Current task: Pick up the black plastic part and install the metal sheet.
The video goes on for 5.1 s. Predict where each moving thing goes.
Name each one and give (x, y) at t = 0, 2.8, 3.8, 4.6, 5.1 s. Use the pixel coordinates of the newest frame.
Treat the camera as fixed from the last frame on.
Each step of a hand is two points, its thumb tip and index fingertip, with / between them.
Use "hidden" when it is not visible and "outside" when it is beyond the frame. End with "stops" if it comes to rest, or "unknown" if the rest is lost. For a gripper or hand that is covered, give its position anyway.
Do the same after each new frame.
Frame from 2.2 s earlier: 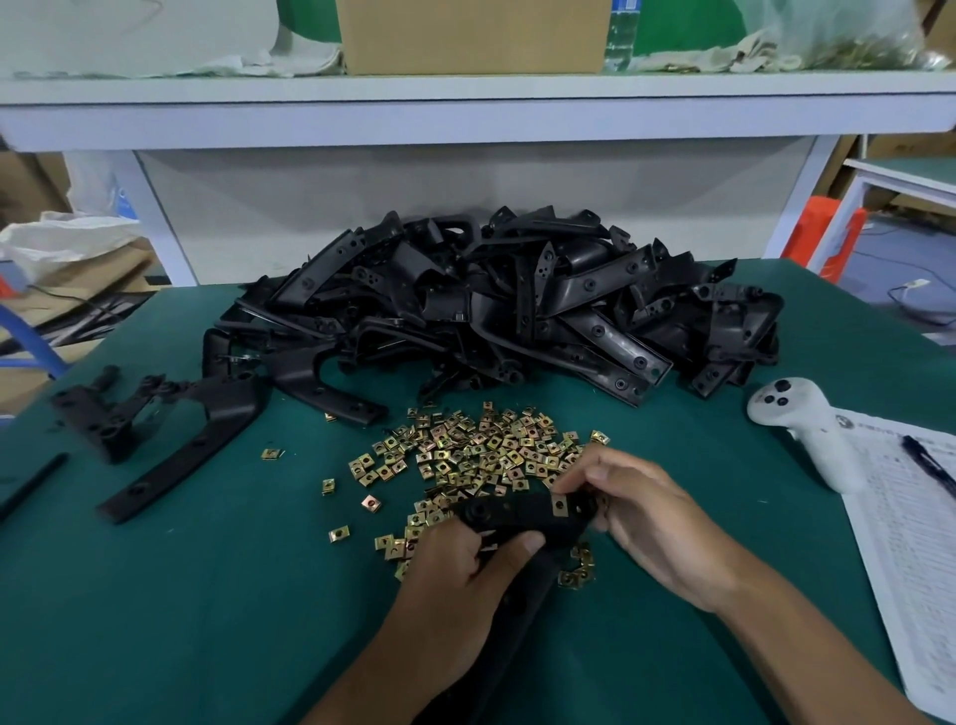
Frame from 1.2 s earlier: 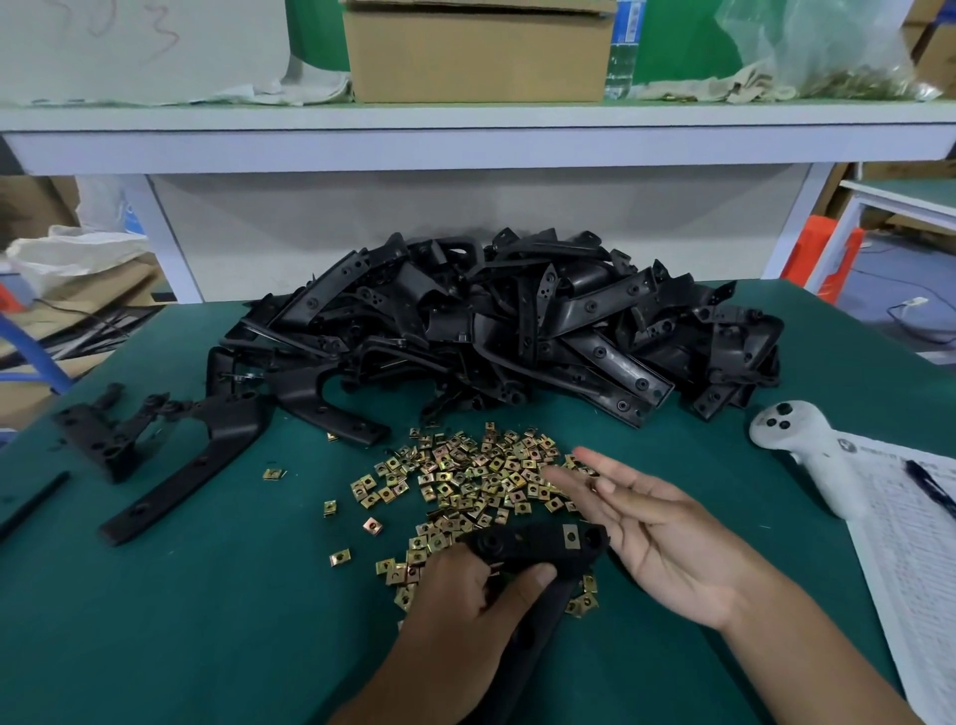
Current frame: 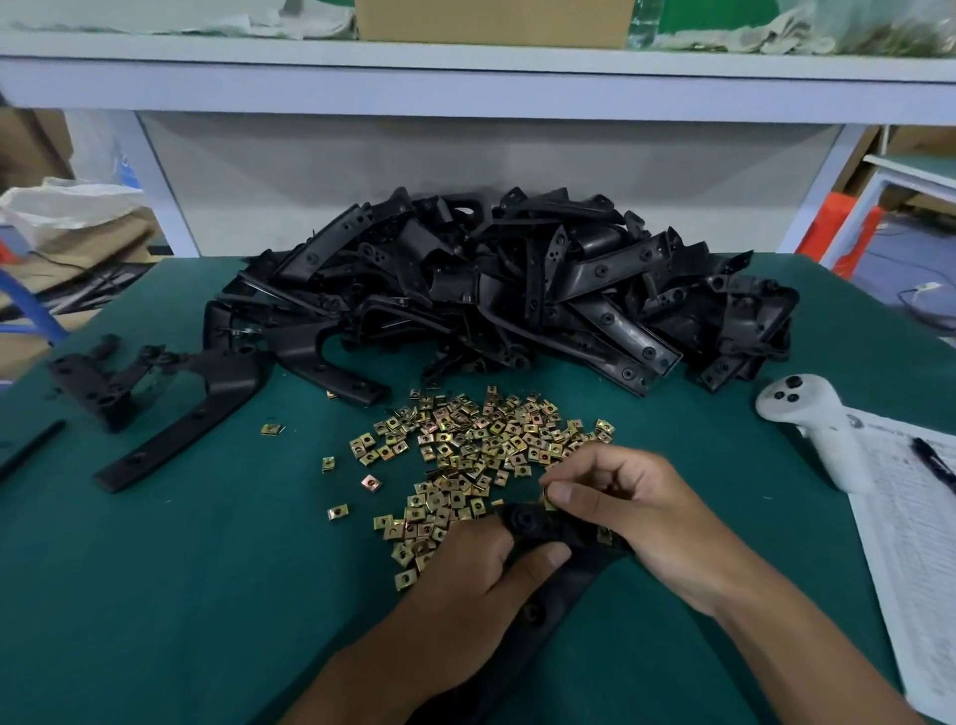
black angled plastic bracket: (305, 360) (305, 360) (381, 402) (477, 491) (509, 606)
left hand: (562, 537)/(573, 538) (488, 440)/(476, 429) (354, 365)/(311, 412) (437, 463)/(427, 450) (552, 599)/(537, 528)
right hand: (548, 488)/(539, 484) (531, 469)/(525, 467) (491, 534)/(480, 509) (543, 455)/(522, 452) (543, 469)/(532, 458)

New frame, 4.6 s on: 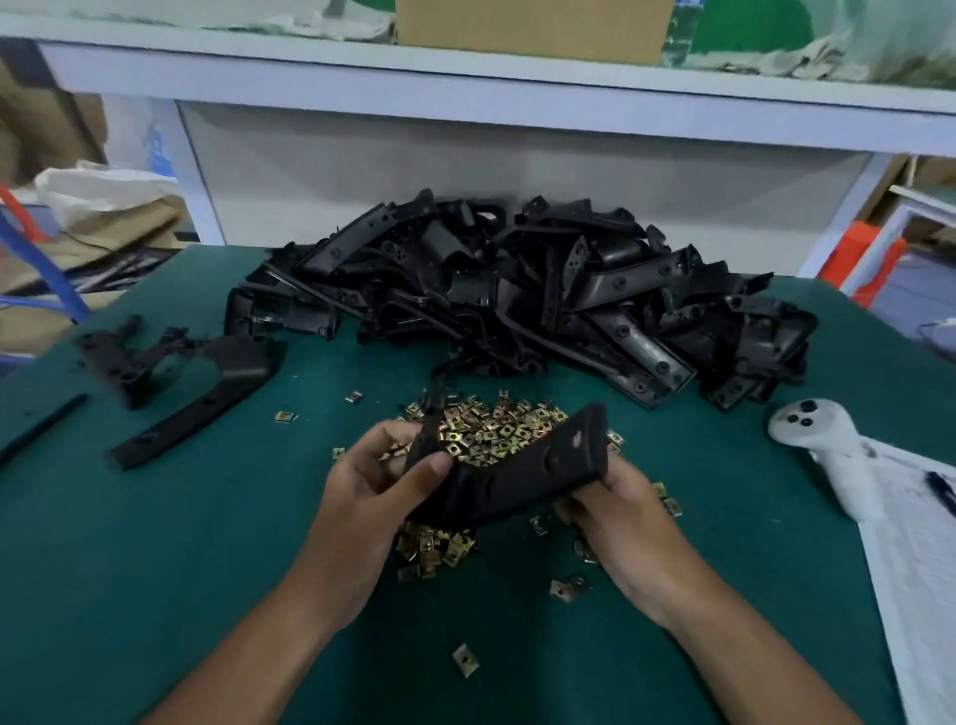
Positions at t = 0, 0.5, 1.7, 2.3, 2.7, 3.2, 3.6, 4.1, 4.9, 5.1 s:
black angled plastic bracket: (485, 490) (511, 604) (506, 644) (510, 633) (507, 630) (496, 618) (534, 576) (536, 603) (544, 614) (524, 628)
small brass clip: hidden hidden (537, 529) (536, 522) (530, 518) (520, 524) (548, 483) (580, 527) (589, 532) (589, 561)
left hand: (450, 458)/(440, 446) (556, 602)/(545, 530) (553, 594)/(492, 520) (546, 576)/(504, 517) (541, 563)/(503, 518) (531, 553)/(497, 515) (516, 528)/(495, 499) (537, 539)/(526, 508) (527, 516)/(537, 477) (530, 532)/(530, 493)
right hand: (553, 460)/(532, 455) (553, 473)/(542, 462) (539, 524)/(548, 524) (544, 491)/(546, 512) (539, 481)/(540, 509) (540, 504)/(526, 508) (557, 499)/(541, 470) (585, 519)/(590, 461) (563, 471)/(550, 452) (564, 474)/(553, 457)

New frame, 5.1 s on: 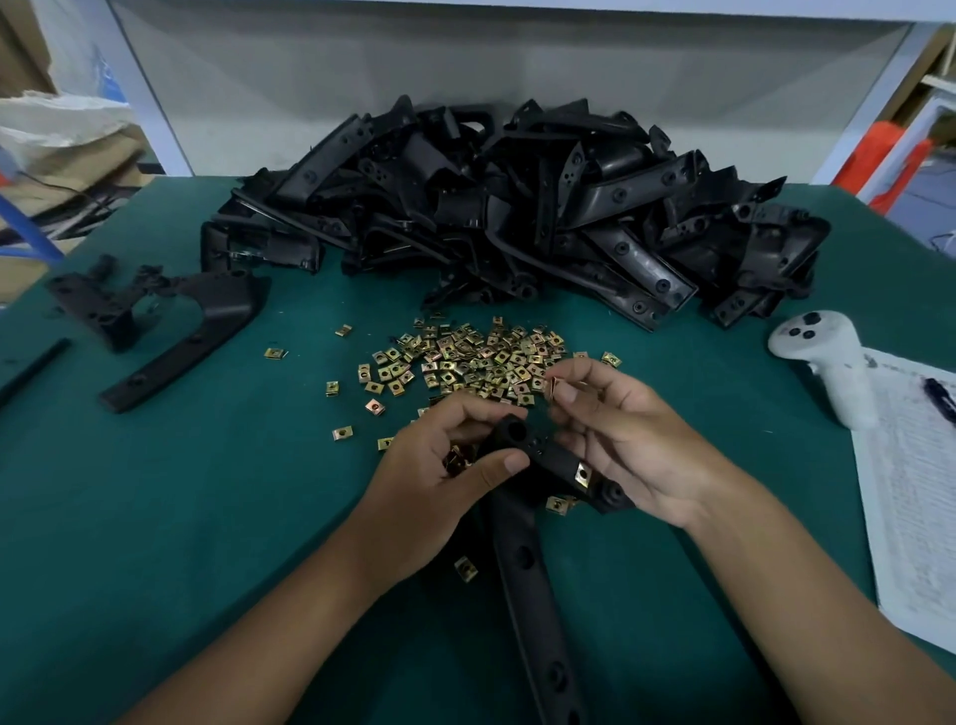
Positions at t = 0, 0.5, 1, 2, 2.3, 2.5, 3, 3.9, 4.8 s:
black angled plastic bracket: (518, 538) (516, 534) (516, 529) (497, 491) (459, 462) (402, 394) (398, 408) (486, 517) (485, 540)
small brass clip: (583, 475) (583, 475) (580, 467) (444, 359) (411, 332) (390, 316) (394, 322) (563, 471) (573, 518)
small brass clip: (553, 387) (536, 412) (540, 418) (445, 521) (414, 556) (414, 556) (458, 503) (530, 414) (557, 450)
left hand: (523, 451)/(523, 415) (522, 447)/(524, 404) (520, 443)/(518, 400) (496, 408)/(486, 381) (424, 374)/(423, 352) (329, 350)/(318, 341) (330, 345)/(324, 330) (508, 435)/(524, 379) (528, 462)/(550, 401)
right hand: (557, 394)/(546, 378) (546, 411)/(534, 399) (547, 410)/(543, 407) (519, 417)/(526, 426) (465, 508)/(478, 471) (458, 486)/(463, 472) (469, 505)/(455, 502) (537, 413)/(534, 402) (552, 447)/(553, 440)

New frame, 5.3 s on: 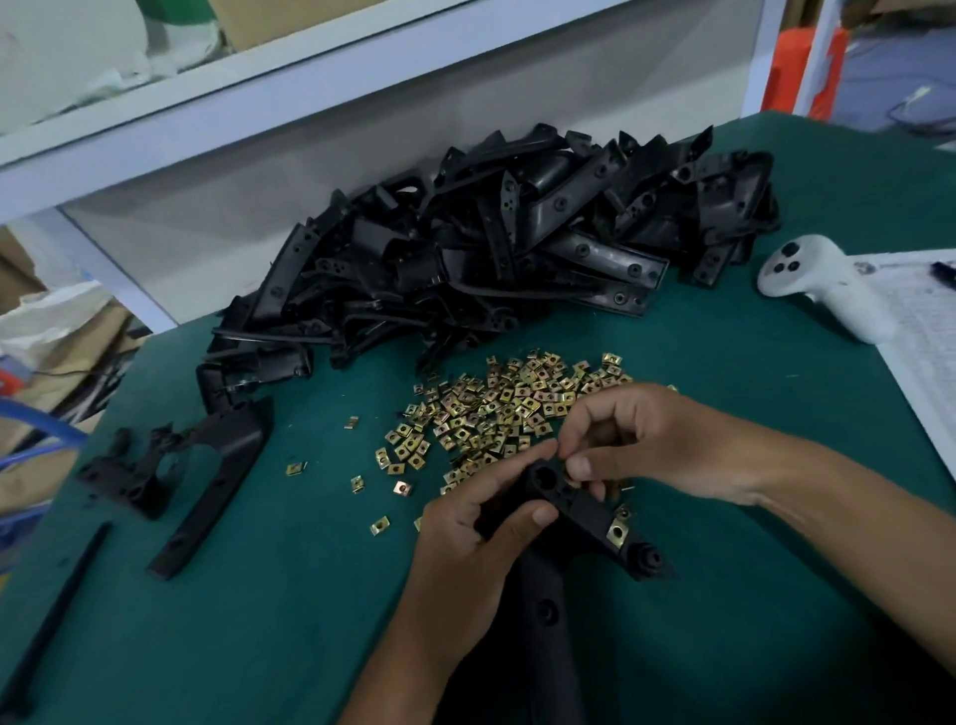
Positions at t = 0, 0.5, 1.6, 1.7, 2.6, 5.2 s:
black angled plastic bracket: (542, 590) (549, 572) (531, 557) (531, 557) (557, 515) hidden
small brass clip: (617, 532) (604, 496) hidden hidden (542, 424) hidden
small brass clip: (571, 477) (546, 455) (523, 454) (523, 460) (487, 445) hidden
left hand: (549, 496)/(548, 430) (528, 486)/(526, 451) (510, 468)/(502, 443) (508, 468)/(500, 443) (501, 468)/(489, 425) unknown
right hand: (565, 471)/(559, 464) (560, 450)/(541, 443) (535, 491)/(518, 445) (532, 489)/(519, 453) (580, 423)/(576, 409) unknown

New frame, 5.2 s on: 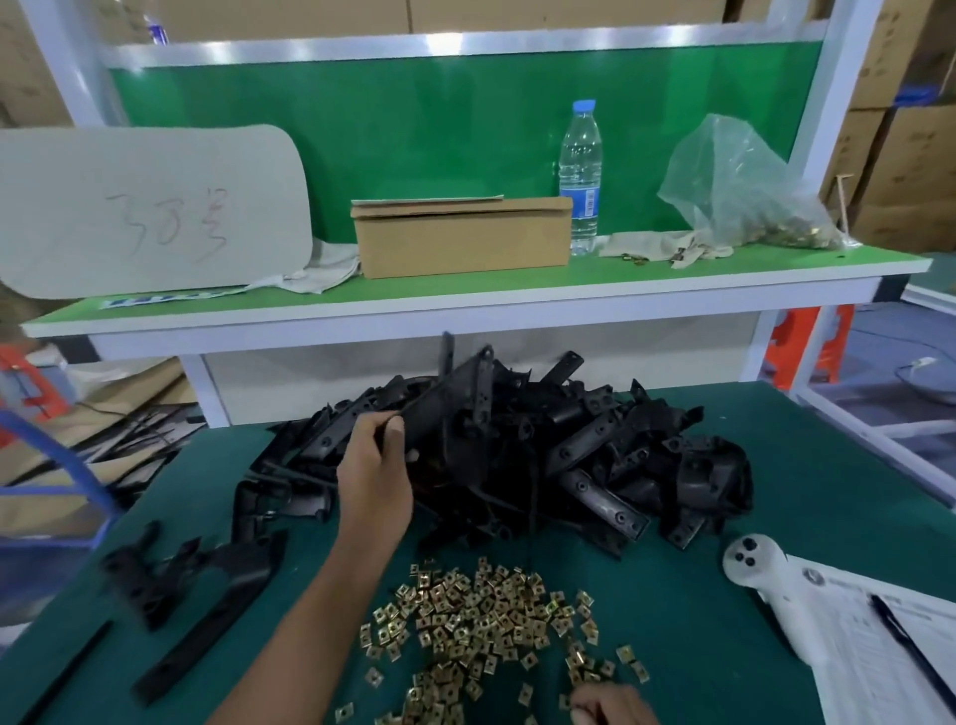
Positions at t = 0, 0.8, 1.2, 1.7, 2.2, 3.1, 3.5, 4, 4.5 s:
black angled plastic bracket: hidden (468, 714) outside outside outside outside outside outside outside

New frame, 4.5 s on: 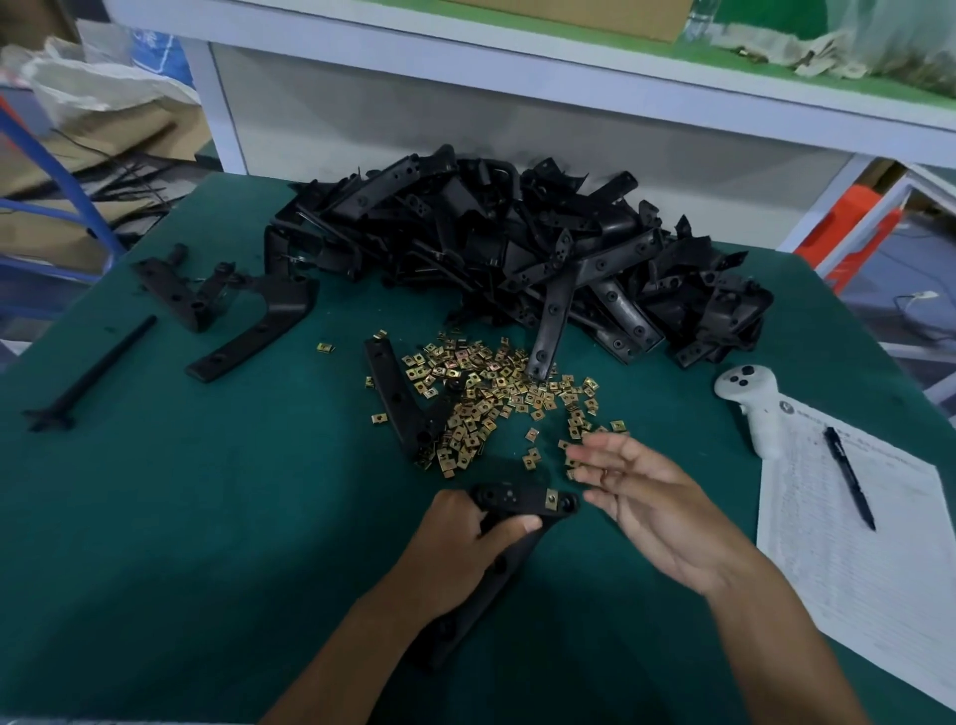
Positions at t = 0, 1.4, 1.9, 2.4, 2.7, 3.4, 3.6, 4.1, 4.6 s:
black angled plastic bracket: (500, 565) (506, 571) (505, 576) (504, 578) (498, 572) (503, 543) (531, 552) outside outside
small brass clip: (551, 499) (562, 507) (564, 512) (567, 518) (560, 505) (544, 474) (579, 501) outside hidden
small brass clip: hidden (520, 479) (522, 482) (524, 492) (518, 500) (504, 477) (533, 492) outside hidden
left hand: (536, 512)/(543, 513) (536, 514)/(527, 527) (538, 518)/(537, 515) (539, 522)/(547, 505) (534, 513)/(541, 503) (519, 496)/(521, 456) (534, 512)/(532, 473) outside outside
right hand: (600, 488)/(577, 448) (521, 471)/(513, 471) (523, 473)/(513, 471) (525, 478)/(515, 480) (518, 488)/(510, 492) (559, 450)/(536, 447) (569, 521)/(569, 501) outside outside

